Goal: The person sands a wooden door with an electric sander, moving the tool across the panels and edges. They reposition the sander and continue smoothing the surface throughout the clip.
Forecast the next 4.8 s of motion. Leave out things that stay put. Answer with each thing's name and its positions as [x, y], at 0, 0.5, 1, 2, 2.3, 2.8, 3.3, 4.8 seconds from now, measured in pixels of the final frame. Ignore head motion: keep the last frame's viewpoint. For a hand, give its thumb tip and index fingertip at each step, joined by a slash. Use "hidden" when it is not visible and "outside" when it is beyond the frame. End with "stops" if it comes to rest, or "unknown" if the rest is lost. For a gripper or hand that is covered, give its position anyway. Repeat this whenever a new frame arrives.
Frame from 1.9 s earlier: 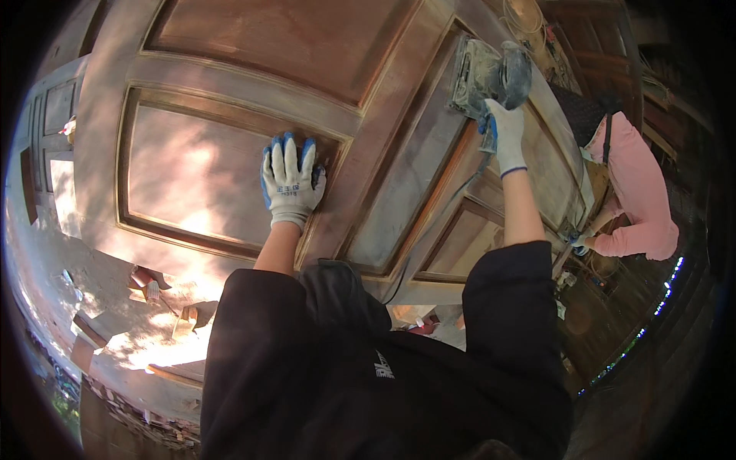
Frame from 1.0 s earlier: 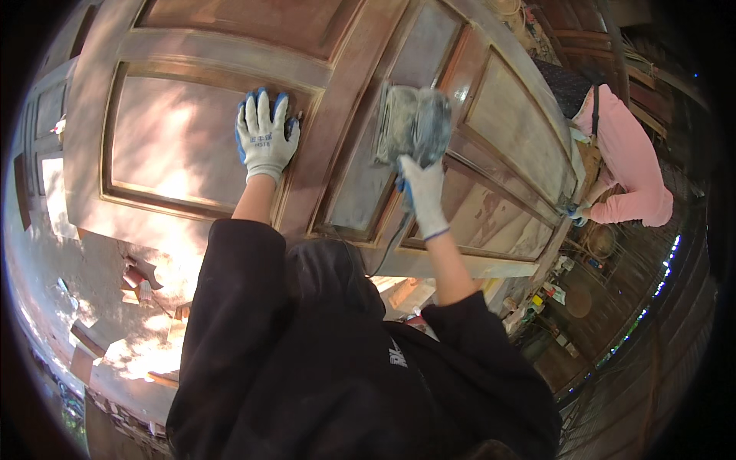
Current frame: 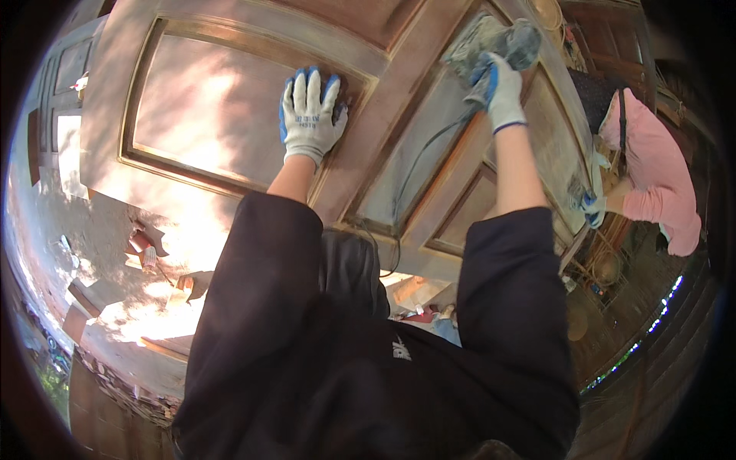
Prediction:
dusty blue-grey electric sander: [492, 53] [418, 198] [501, 56] [291, 258] [313, 253] [455, 279] [401, 272] [471, 281]
left hand: [341, 109]/[337, 79] [338, 111]/[334, 82] [333, 110]/[329, 82] [296, 256]/[298, 243] [317, 241]/[316, 229] [476, 269]/[470, 259] [399, 250]/[393, 241] [474, 264]/[468, 259]
right hand: [486, 53]/[482, 56] [406, 218]/[412, 212] [491, 61]/[489, 66] [298, 270]/[304, 235] [318, 266]/[324, 237] [437, 283]/[469, 268] [390, 288]/[410, 266] [462, 291]/[480, 274]

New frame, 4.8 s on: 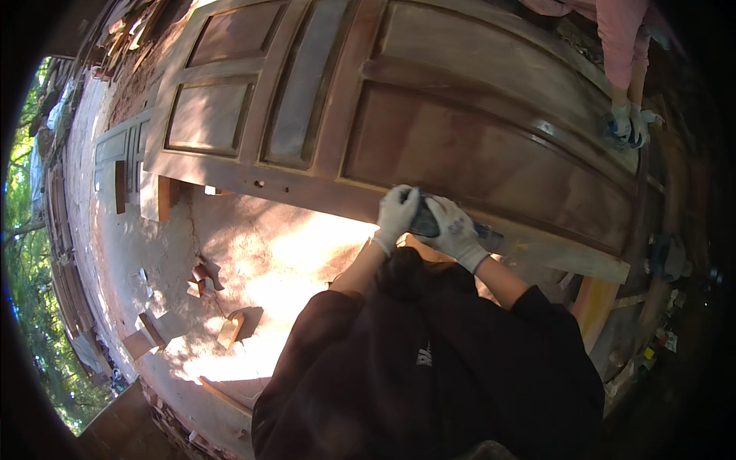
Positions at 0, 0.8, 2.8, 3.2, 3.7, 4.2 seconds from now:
dusty blue-grey electric sander: [428, 219] [388, 216] [528, 205] [508, 189] [375, 162] [412, 170]
left hand: [417, 190]/[414, 191] [364, 182]/[362, 183] [516, 185]/[515, 179] [525, 165]/[521, 169] [354, 137]/[360, 139] [390, 146]/[395, 148]
right hand: [419, 236]/[429, 200] [387, 233]/[386, 196] [511, 212]/[515, 179] [523, 207]/[524, 175] [373, 175]/[362, 143] [409, 184]/[399, 152]

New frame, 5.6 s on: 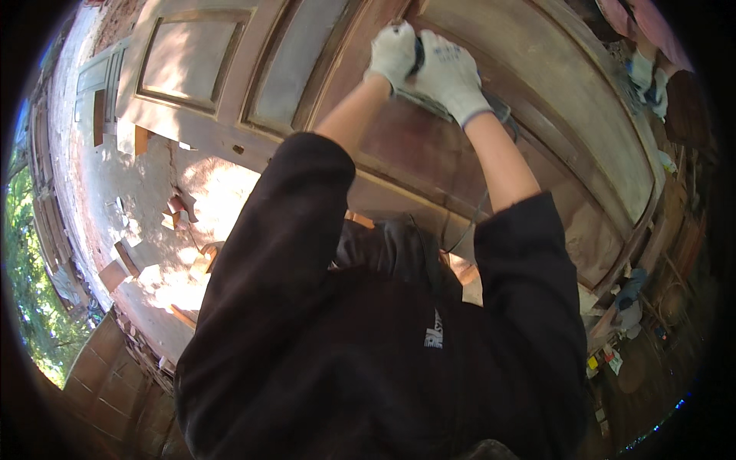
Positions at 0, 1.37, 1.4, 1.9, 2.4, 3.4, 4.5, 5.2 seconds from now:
dusty blue-grey electric sander: [421, 67] [523, 157] [536, 166] [580, 199] [430, 86] [562, 218] [559, 229] [414, 156]
left hand: [412, 42]/[408, 44] [514, 119]/[512, 118] [531, 130]/[528, 129] [584, 177]/[577, 174] [383, 42]/[395, 49] [561, 198]/[558, 191] [562, 202]/[555, 203] [391, 115]/[391, 114]
right hand: [404, 74]/[423, 47] [521, 161]/[538, 147] [535, 170]/[552, 156] [574, 201]/[589, 186] [415, 92]/[423, 73] [548, 219]/[565, 198] [543, 231]/[563, 212] [391, 165]/[408, 138]

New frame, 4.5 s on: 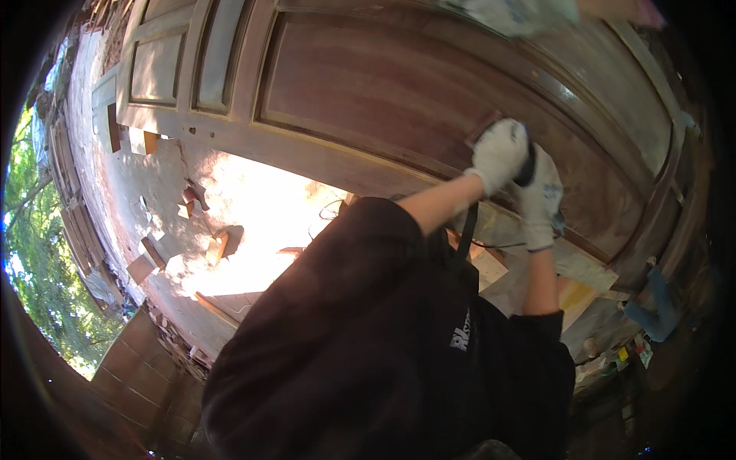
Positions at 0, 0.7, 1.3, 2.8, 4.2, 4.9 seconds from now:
dusty blue-grey electric sander: [524, 168] [313, 100] [397, 141] [440, 138] [448, 64] [429, 53]
left hand: [521, 130]/[516, 135] [286, 68]/[294, 68] [370, 111]/[371, 107] [432, 99]/[428, 100] [430, 36]/[428, 28] [413, 15]/[413, 20]
right hand: [502, 172]/[526, 144] [288, 113]/[296, 83] [375, 155]/[386, 123] [421, 143]/[440, 115] [431, 64]/[445, 36] [400, 60]/[422, 27]

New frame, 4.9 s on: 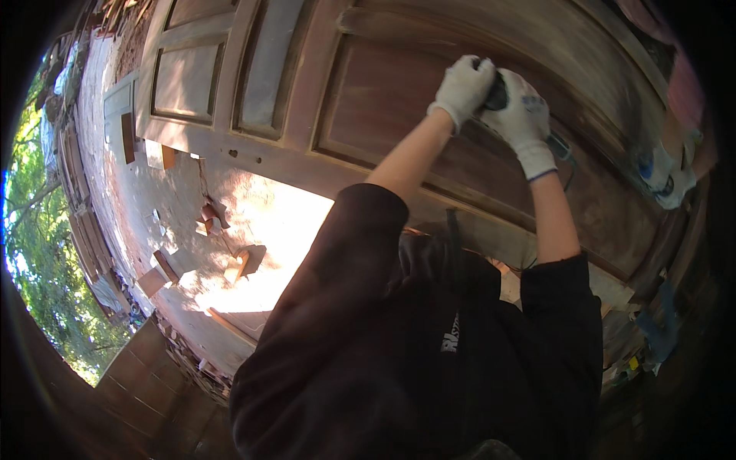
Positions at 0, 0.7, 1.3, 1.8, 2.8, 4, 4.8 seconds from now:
dusty blue-grey electric sander: [499, 99] [361, 139] [376, 121] [404, 54] [391, 143] [420, 167] [565, 188]
left hand: [487, 59]/[479, 60] [347, 98]/[352, 103] [356, 82]/[360, 83] [383, 18]/[390, 31] [348, 110]/[354, 106] [390, 135]/[391, 130] [566, 150]/[559, 151]
right hand: [474, 104]/[496, 72] [341, 145]/[348, 109] [358, 132]/[363, 89] [380, 66]/[395, 31] [358, 159]/[372, 122] [397, 184]/[407, 151] [555, 198]/[572, 168]

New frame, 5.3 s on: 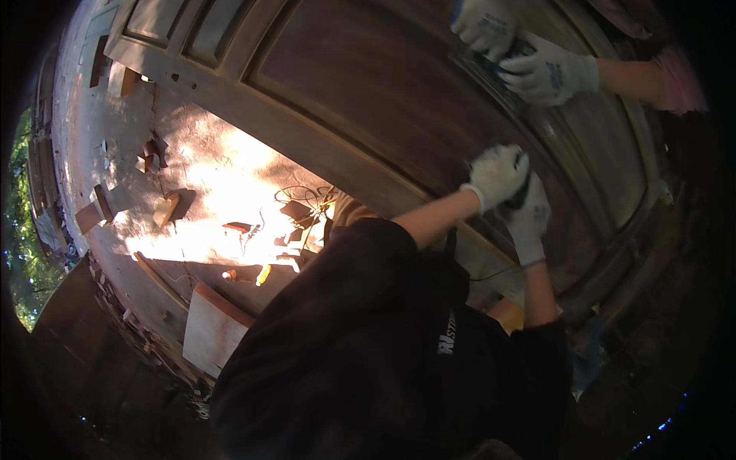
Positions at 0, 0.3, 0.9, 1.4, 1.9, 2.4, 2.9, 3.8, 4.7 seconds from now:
dusty blue-grey electric sander: [515, 193] [412, 61] [455, 75] [538, 209] [375, 81] [332, 106] [504, 232] [266, 128] [490, 276]
left hand: [524, 160]/[516, 154] [399, 18]/[401, 27] [442, 31]/[442, 37] [557, 192]/[550, 192] [356, 44]/[357, 46] [302, 72]/[315, 74] [520, 218]/[500, 211] [209, 104]/[223, 99] [502, 255]/[495, 249]
right hand: [496, 199]/[525, 168] [388, 68]/[410, 38] [431, 81]/[457, 57] [527, 214]/[557, 196] [349, 91]/[368, 55] [314, 119]/[324, 86] [496, 242]/[521, 214] [234, 142]/[232, 118] [475, 281]/[503, 263]

